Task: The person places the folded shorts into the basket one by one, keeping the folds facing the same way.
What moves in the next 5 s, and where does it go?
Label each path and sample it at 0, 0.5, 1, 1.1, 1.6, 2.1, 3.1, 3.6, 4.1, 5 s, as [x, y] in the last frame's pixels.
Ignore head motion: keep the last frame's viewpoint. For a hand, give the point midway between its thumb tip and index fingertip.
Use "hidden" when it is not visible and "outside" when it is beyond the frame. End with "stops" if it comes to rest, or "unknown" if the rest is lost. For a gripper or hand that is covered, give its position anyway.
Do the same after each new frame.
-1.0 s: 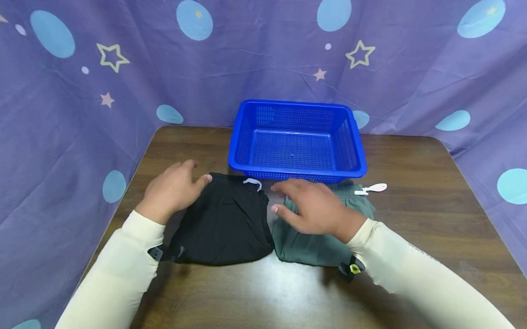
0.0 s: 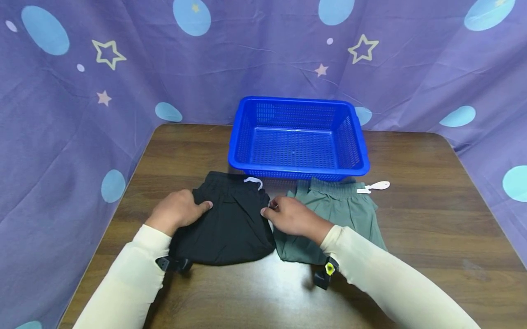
black folded shorts: [227, 219] [233, 221] [234, 223] [234, 223] [234, 222] [235, 221] [231, 215] [245, 191] [266, 167] [285, 130]
left hand: [194, 204] [200, 207] [203, 206] [204, 207] [206, 206] [208, 208] [197, 202] [210, 177] [230, 151] [247, 115]
right hand: [260, 214] [256, 216] [252, 217] [252, 217] [249, 215] [254, 215] [256, 213] [272, 189] [288, 165] [306, 132]

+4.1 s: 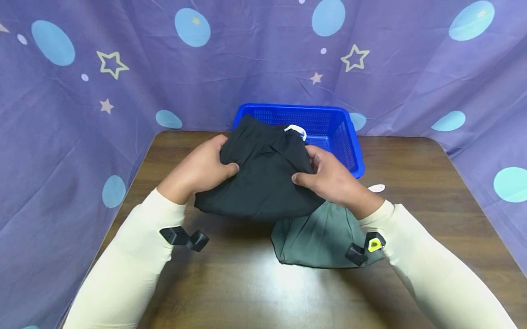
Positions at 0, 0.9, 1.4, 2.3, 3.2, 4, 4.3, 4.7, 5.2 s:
black folded shorts: [263, 170] [281, 134] [285, 132] [289, 128] [293, 137] [295, 144] [294, 146] [294, 147] [294, 150]
left hand: [229, 156] [246, 120] [252, 118] [258, 118] [264, 132] [266, 143] [267, 145] [267, 148] [264, 151]
right hand: [285, 168] [302, 136] [306, 131] [308, 127] [311, 137] [311, 145] stops

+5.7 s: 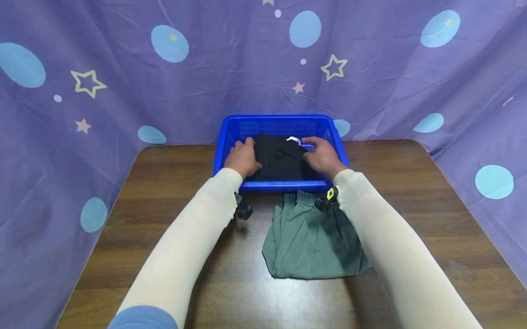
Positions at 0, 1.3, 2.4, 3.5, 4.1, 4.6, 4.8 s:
left hand: [252, 154] [266, 149] [255, 181] [255, 206] [260, 216] [262, 227] [263, 232]
right hand: [298, 148] [310, 142] [339, 167] [355, 193] [356, 201] [352, 213] [351, 217]

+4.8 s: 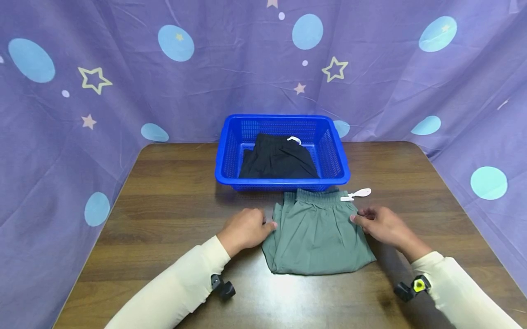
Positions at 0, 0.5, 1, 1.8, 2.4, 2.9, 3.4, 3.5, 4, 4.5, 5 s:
green folded shorts: [315, 234] [315, 234] [317, 234] [316, 233] [315, 234] [317, 235] [318, 236] [317, 235] [310, 223] [299, 204] [291, 185]
left hand: [263, 229] [267, 235] [271, 237] [268, 233] [268, 233] [268, 234] [266, 235] [264, 234] [253, 223] [242, 205] [238, 186]
right hand: [349, 216] [348, 218] [342, 224] [341, 226] [341, 224] [347, 225] [350, 223] [350, 223] [345, 212] [334, 192] [324, 172]

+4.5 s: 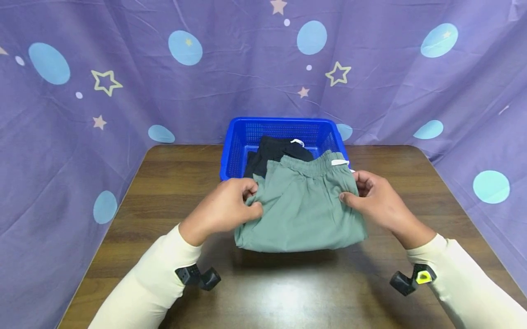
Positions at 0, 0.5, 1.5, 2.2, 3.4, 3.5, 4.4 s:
green folded shorts: [301, 205] [294, 186] [289, 165] [288, 159] [284, 151] [283, 151] [284, 157]
left hand: [246, 204] [243, 185] [244, 162] [244, 154] [244, 145] [245, 145] [250, 150]
right hand: [336, 193] [327, 173] [317, 153] [313, 144] [306, 136] [307, 136] [303, 141]

